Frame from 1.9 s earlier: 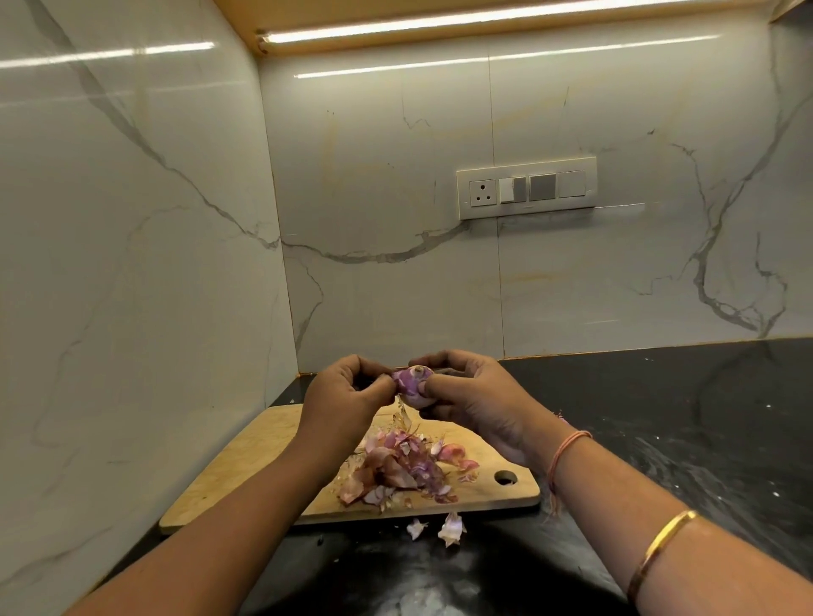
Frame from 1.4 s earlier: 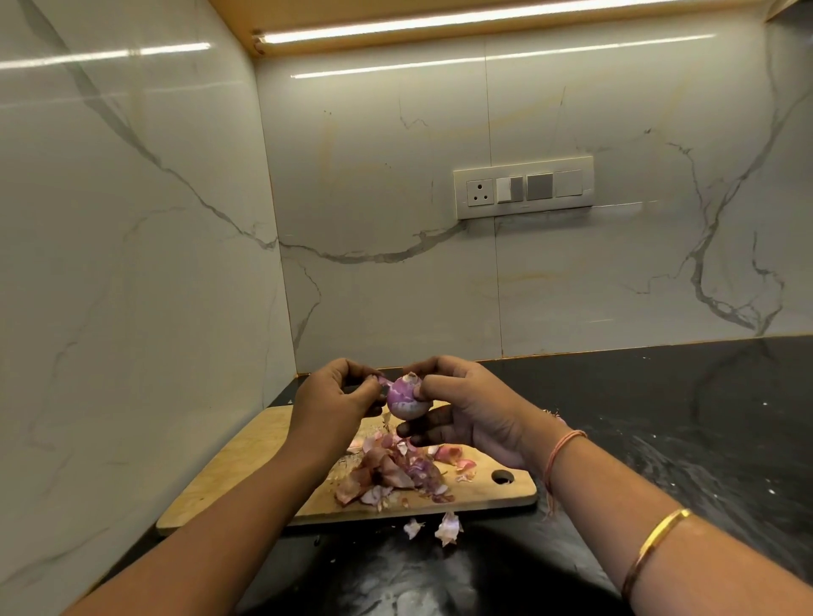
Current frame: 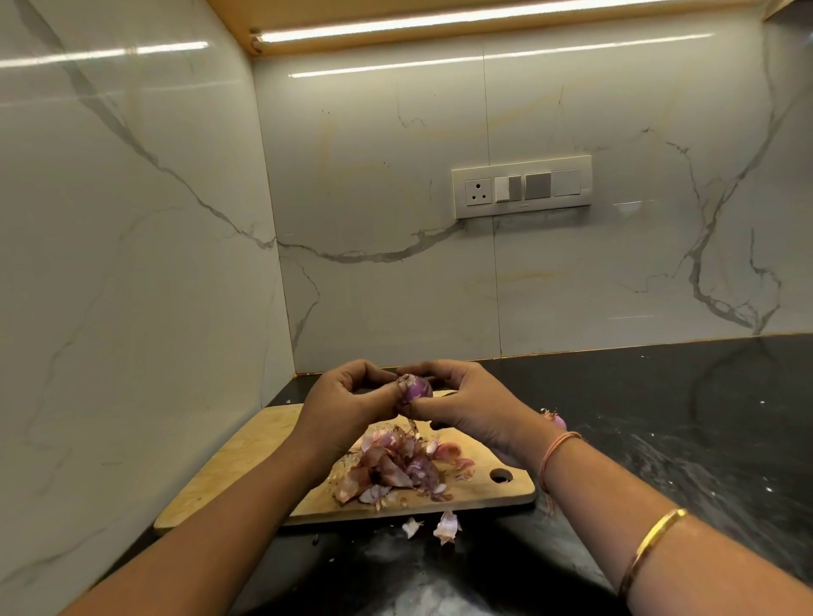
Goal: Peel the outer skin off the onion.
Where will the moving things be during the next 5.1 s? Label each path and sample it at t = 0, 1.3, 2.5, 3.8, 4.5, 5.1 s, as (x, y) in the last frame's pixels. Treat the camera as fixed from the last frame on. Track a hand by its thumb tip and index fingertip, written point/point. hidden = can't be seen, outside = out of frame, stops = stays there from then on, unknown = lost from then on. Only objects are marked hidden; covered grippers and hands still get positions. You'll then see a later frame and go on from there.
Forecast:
small red onion: (413, 390) (412, 385) (415, 381) (426, 380) (425, 380) (420, 381)
left hand: (404, 385)/(402, 385) (399, 382)/(399, 381) (406, 384)/(406, 360) (411, 397)/(423, 373) (404, 397)/(417, 376) (397, 388)/(410, 374)
right hand: (400, 409)/(391, 375) (400, 405)/(397, 375) (409, 391)/(403, 372) (427, 362)/(413, 382) (428, 363)/(414, 384) (417, 374)/(405, 377)

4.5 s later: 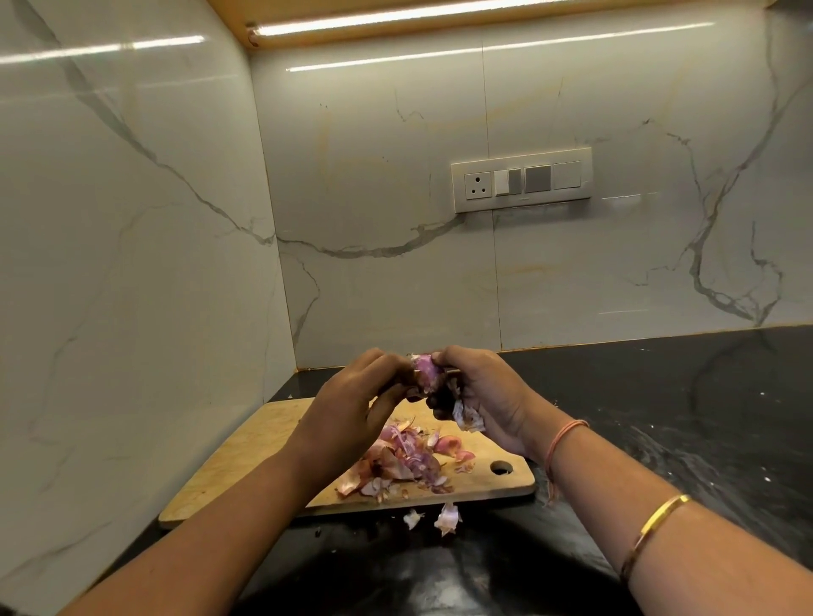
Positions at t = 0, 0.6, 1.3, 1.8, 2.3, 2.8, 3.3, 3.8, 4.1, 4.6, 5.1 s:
small red onion: (426, 373) (420, 375) (421, 370) (415, 370) (414, 363) (412, 369) (409, 378) (411, 374) (414, 376) (418, 366) (419, 370)
left hand: (405, 391)/(417, 370) (398, 381)/(410, 368) (407, 390)/(415, 355) (407, 392)/(412, 361) (387, 381)/(395, 371) (377, 378)/(389, 363) (394, 375)/(387, 359) (400, 373)/(385, 353) (402, 375)/(385, 347) (399, 377)/(398, 356) (403, 384)/(411, 361)
right hand: (429, 356)/(414, 378) (418, 368)/(406, 371) (422, 349)/(407, 377) (421, 345)/(404, 374) (423, 357)/(408, 360) (421, 371)/(402, 356) (410, 395)/(394, 359) (410, 393)/(398, 352) (403, 400)/(396, 354) (422, 376)/(409, 354) (427, 371)/(401, 370)

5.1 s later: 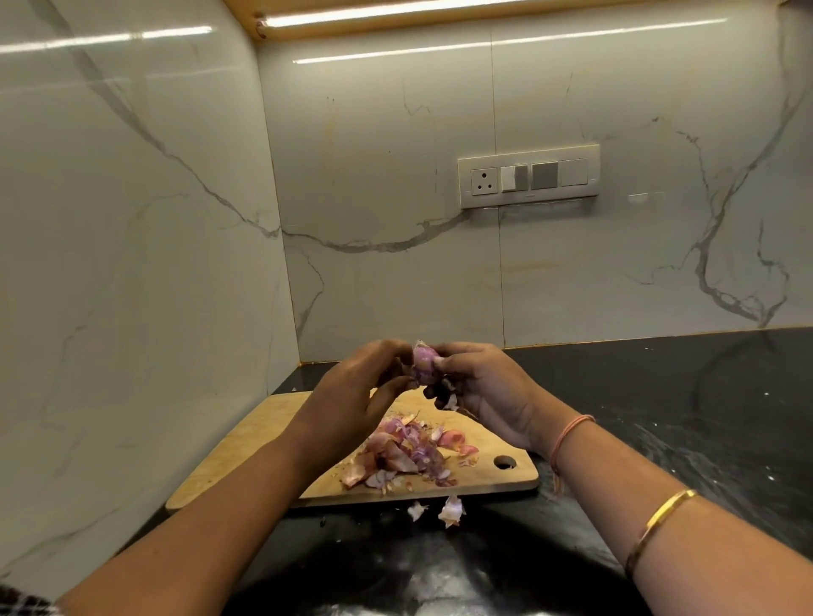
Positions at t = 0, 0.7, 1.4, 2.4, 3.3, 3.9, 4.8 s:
left hand: (408, 377)/(416, 354) (406, 376)/(407, 359) (408, 377)/(420, 348) (400, 373)/(404, 360) (400, 362)/(408, 340) (376, 354)/(400, 348) (395, 354)/(400, 352)
right hand: (432, 365)/(406, 363) (425, 353)/(405, 361) (420, 352)/(405, 362) (417, 359)/(412, 348) (421, 368)/(417, 345) (427, 368)/(413, 345) (420, 390)/(418, 347)

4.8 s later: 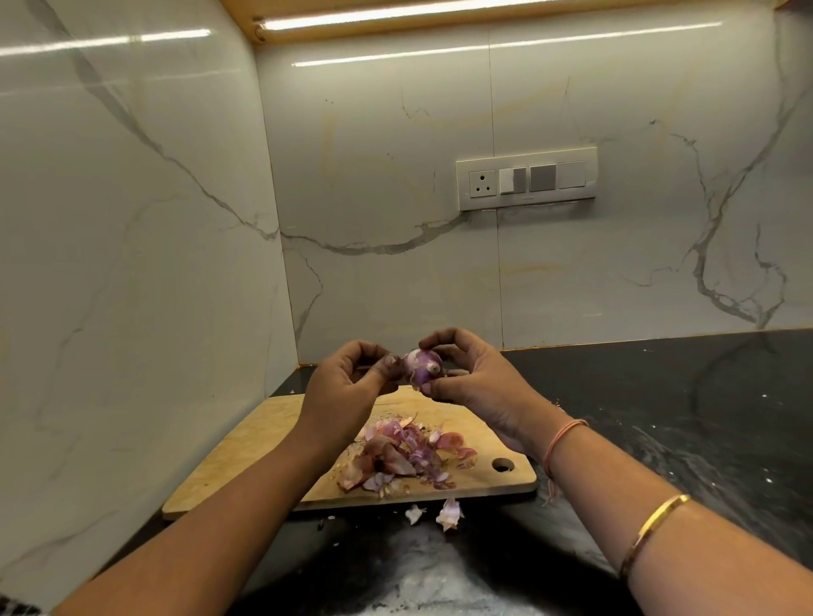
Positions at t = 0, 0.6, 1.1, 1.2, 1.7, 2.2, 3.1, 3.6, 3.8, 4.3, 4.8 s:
left hand: (393, 357)/(398, 355) (403, 370)/(408, 351) (407, 383)/(417, 359) (408, 384)/(417, 359) (415, 384)/(418, 369) (393, 367)/(400, 366) (407, 375)/(409, 361) (413, 385)/(422, 354) (405, 378)/(415, 361) (412, 378)/(423, 346) (408, 375)/(410, 363)
right hand: (418, 393)/(416, 349) (423, 391)/(410, 349) (429, 385)/(404, 354) (430, 388)/(403, 358) (426, 395)/(400, 369) (422, 386)/(404, 363) (417, 392)/(406, 355) (430, 358)/(407, 356) (431, 352)/(408, 354) (431, 347)/(410, 364) (433, 343)/(408, 372)

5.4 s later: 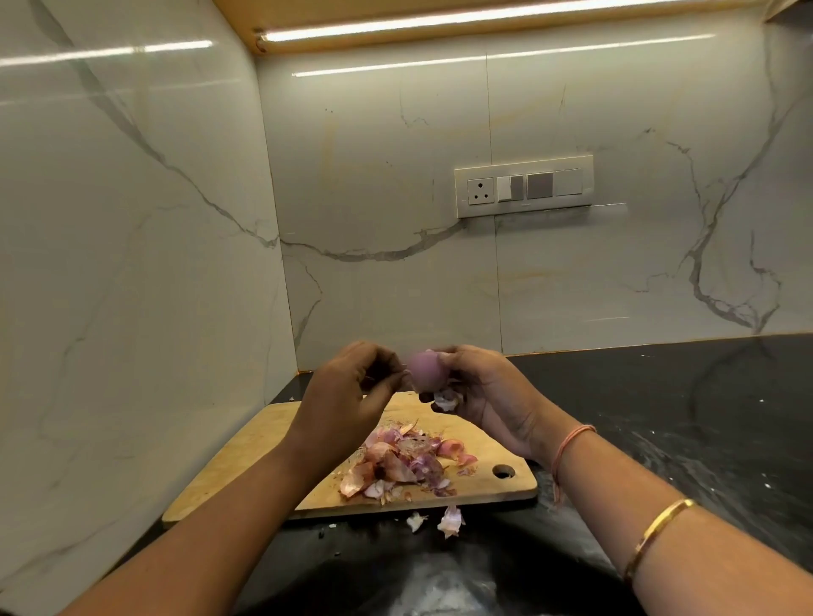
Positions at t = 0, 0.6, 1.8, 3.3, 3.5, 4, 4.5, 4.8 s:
small red onion: (426, 371) (427, 367) (425, 375) (434, 371) (448, 369) (425, 370) (422, 376) (438, 370)
left hand: (402, 377)/(402, 371) (399, 380)/(408, 376) (416, 388)/(415, 379) (408, 393)/(408, 392) (413, 399)/(424, 373) (429, 394)/(410, 372) (417, 388)/(413, 386) (409, 387)/(407, 375)
right hand: (437, 359)/(416, 363) (435, 356)/(415, 355) (433, 367)/(412, 370) (438, 357)/(430, 366) (454, 351)/(444, 363) (433, 357)/(424, 357) (419, 364)/(413, 367) (436, 349)/(437, 360)

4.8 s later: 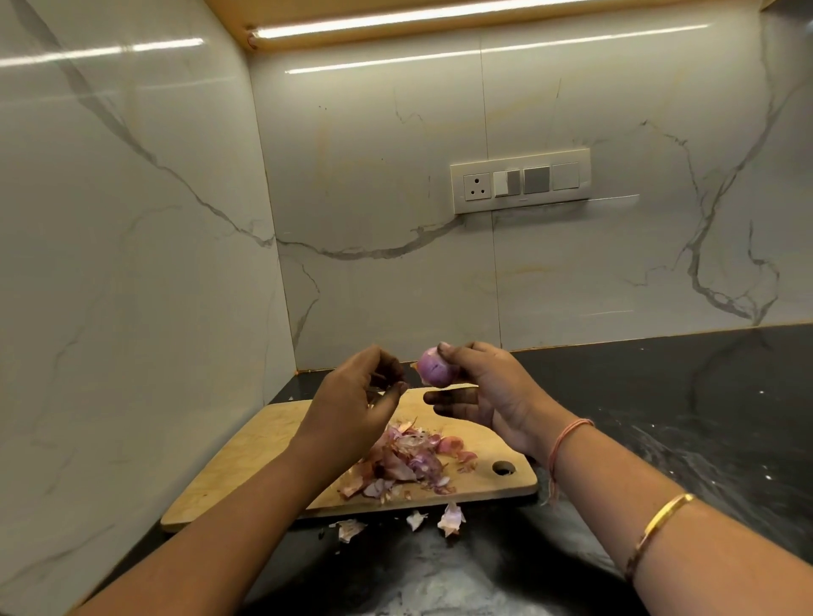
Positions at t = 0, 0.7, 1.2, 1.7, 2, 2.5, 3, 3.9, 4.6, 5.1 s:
small red onion: (436, 367) (414, 382) (410, 385) (425, 378) (414, 380) (417, 377) (412, 375) (413, 375) (422, 379) (413, 374)
left hand: (407, 385)/(405, 373) (427, 407)/(405, 383) (422, 411)/(401, 395) (412, 400)/(394, 392) (422, 397)/(404, 368) (413, 390)/(395, 382) (389, 370)/(370, 372) (396, 378)/(407, 360) (397, 376)/(385, 382) (387, 375)/(372, 379)
right hand: (434, 347)/(434, 358) (415, 371)/(406, 367) (408, 372)/(400, 369) (429, 357)/(423, 357) (422, 364)/(402, 365) (416, 360)/(414, 370) (407, 381)/(403, 367) (407, 390)/(409, 363) (396, 392)/(420, 368) (401, 406)/(403, 364)

